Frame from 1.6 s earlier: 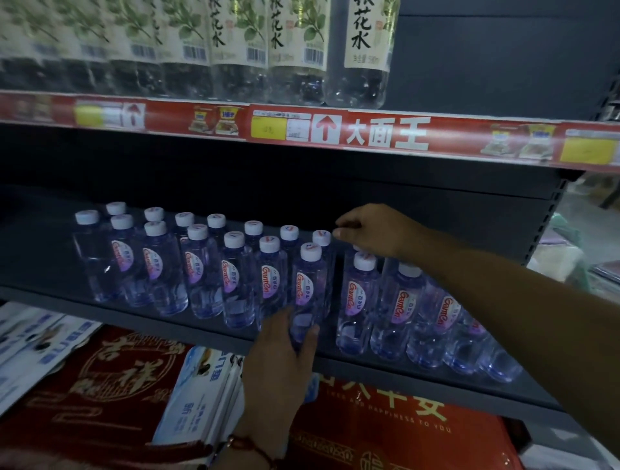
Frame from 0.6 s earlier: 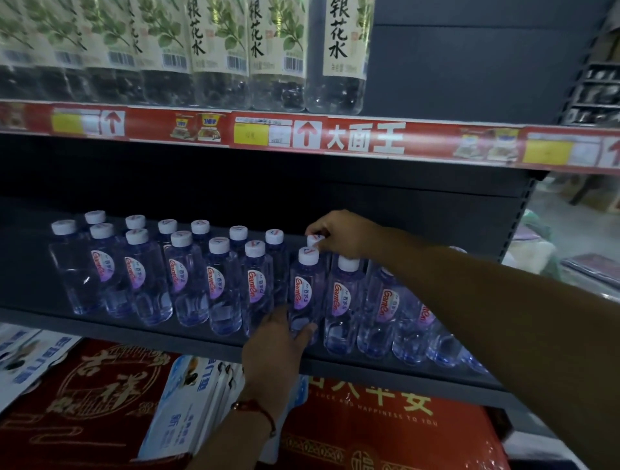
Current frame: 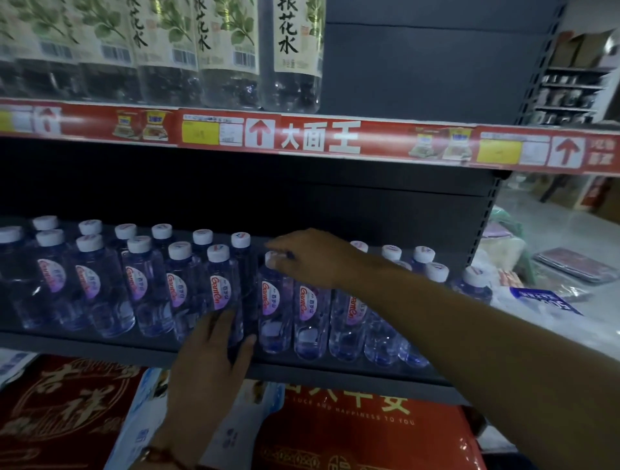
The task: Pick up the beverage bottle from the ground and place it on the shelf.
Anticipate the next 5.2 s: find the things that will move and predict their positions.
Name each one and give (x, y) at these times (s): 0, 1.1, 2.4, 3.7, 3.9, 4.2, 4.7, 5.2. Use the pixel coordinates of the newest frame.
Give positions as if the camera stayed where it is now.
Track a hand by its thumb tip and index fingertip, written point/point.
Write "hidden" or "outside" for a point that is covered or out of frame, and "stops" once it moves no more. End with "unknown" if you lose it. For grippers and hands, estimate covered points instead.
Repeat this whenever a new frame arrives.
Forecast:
clear Ganten water bottle: (223, 297) (226, 298) (246, 298) (251, 305) stops
clear Ganten water bottle: (185, 295) (185, 295) (185, 295) (188, 292) (189, 292) (191, 291) (208, 293) (208, 297)
clear Ganten water bottle: (204, 276) (204, 276) (204, 276) (214, 274) (213, 272) (217, 272) (210, 272) hidden
left hand: (252, 337)/(235, 310) (231, 322)/(207, 304) (241, 320)/(222, 296) (178, 313)/(170, 288) (179, 314)/(171, 289) (179, 314)/(171, 286) (193, 315)/(185, 284) (144, 312)/(125, 290)
right hand: (275, 264)/(278, 260) (229, 246)/(236, 240) (246, 242)/(244, 231) (210, 236)/(203, 233) (204, 241)/(201, 229) (207, 242)/(210, 230) (208, 238)/(209, 229) (147, 222)/(171, 230)

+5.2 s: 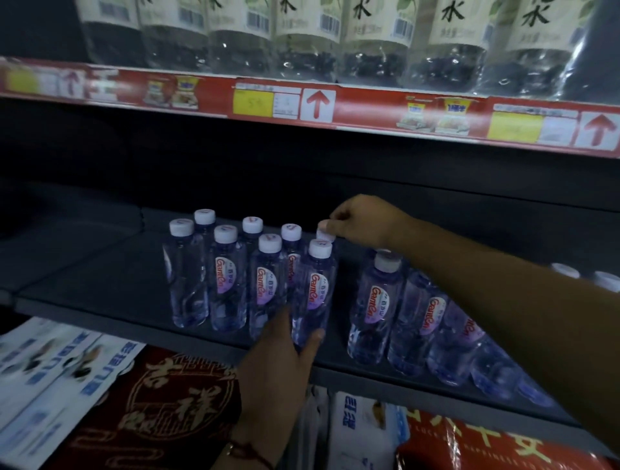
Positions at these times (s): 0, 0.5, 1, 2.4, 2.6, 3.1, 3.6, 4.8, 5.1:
clear Ganten water bottle: (314, 294) (316, 293) (323, 295) (289, 319) stops
clear Ganten water bottle: (267, 288) (267, 288) (267, 288) (275, 286) (279, 286) (292, 290) (332, 306) stops
clear Ganten water bottle: (325, 271) (336, 275) (339, 276) hidden hidden hidden hidden hidden hidden
clear Ganten water bottle: (291, 271) (291, 271) (291, 271) (294, 273) (296, 273) (304, 274) hidden hidden hidden
left hand: (321, 324)/(285, 295) (319, 313)/(295, 294) (324, 316)/(300, 294) (283, 315)/(256, 298) (285, 316)/(262, 302) (297, 319)/(273, 291) (276, 317)/(256, 286) (234, 302)/(214, 288) (233, 302)/(215, 285)
right hand: (320, 223)/(333, 233) (334, 239)/(327, 234) (334, 237)/(334, 238) (289, 237)/(287, 231) (291, 235)/(288, 229) (300, 236)/(295, 228) (294, 230)/(295, 226) (254, 227)/(247, 224) (248, 233)/(248, 220)

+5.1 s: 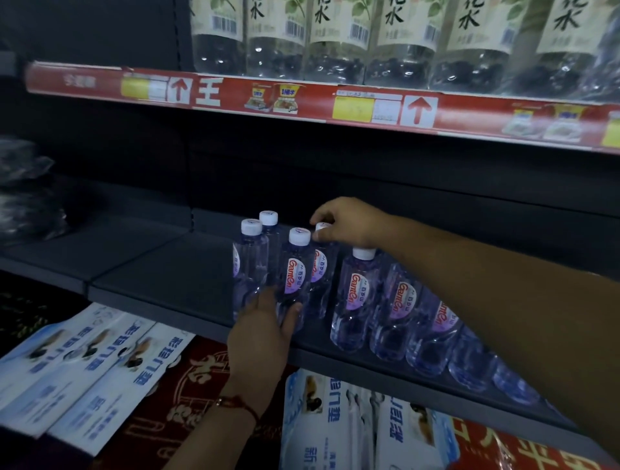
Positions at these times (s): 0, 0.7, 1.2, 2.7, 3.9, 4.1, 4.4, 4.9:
clear Ganten water bottle: (294, 279) (317, 286) (314, 291) stops
clear Ganten water bottle: (250, 270) (250, 270) (250, 270) (251, 272) (280, 278) stops
clear Ganten water bottle: (319, 271) (333, 273) (334, 273) hidden hidden hidden hidden hidden
clear Ganten water bottle: (269, 260) (269, 260) (269, 260) (280, 266) (295, 265) stops
left hand: (297, 302)/(277, 285) (319, 309)/(296, 287) (284, 302)/(271, 293) (257, 298)/(239, 276) (288, 308)/(268, 297) (292, 311)/(269, 300) (293, 307)/(273, 275) (285, 314)/(274, 288)
right hand: (313, 236)/(310, 223) (327, 233)/(323, 226) (303, 215)/(306, 217) (275, 233)/(271, 223) (289, 227)/(285, 218) (290, 223)/(285, 215) (290, 215)/(288, 211) (311, 263)/(316, 246)

